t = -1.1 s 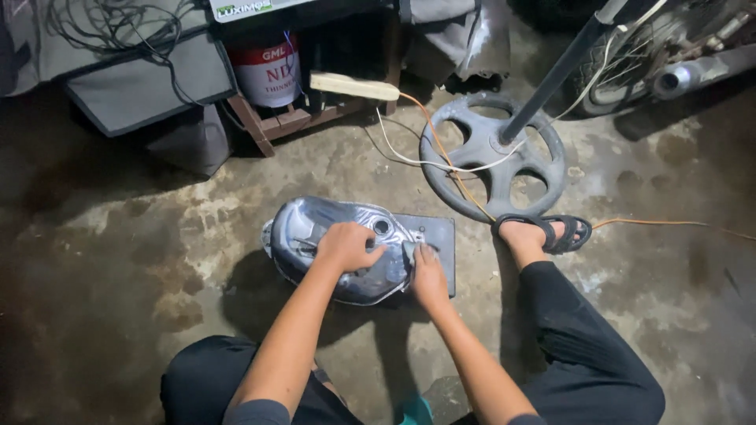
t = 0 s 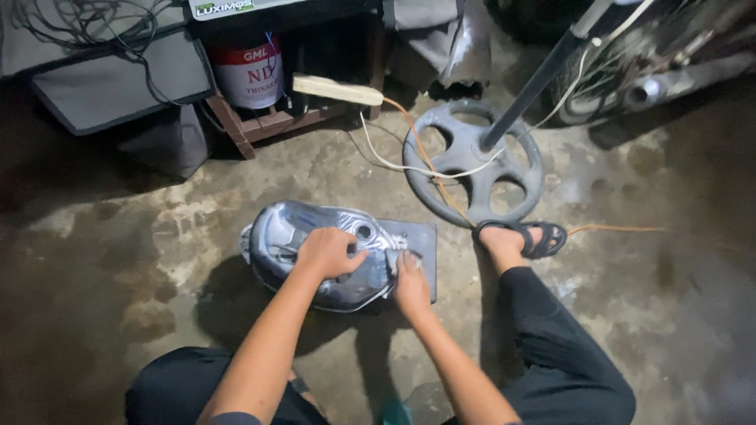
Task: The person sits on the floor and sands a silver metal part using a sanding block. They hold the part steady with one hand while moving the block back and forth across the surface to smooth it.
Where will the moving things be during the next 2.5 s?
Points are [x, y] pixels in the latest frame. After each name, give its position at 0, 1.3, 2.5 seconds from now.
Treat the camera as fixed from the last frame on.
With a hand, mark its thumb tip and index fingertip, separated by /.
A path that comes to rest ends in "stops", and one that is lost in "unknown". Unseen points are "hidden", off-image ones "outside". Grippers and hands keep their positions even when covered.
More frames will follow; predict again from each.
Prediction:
right hand: [400, 277]/[400, 255] [396, 271]/[397, 249] [394, 260]/[397, 239]

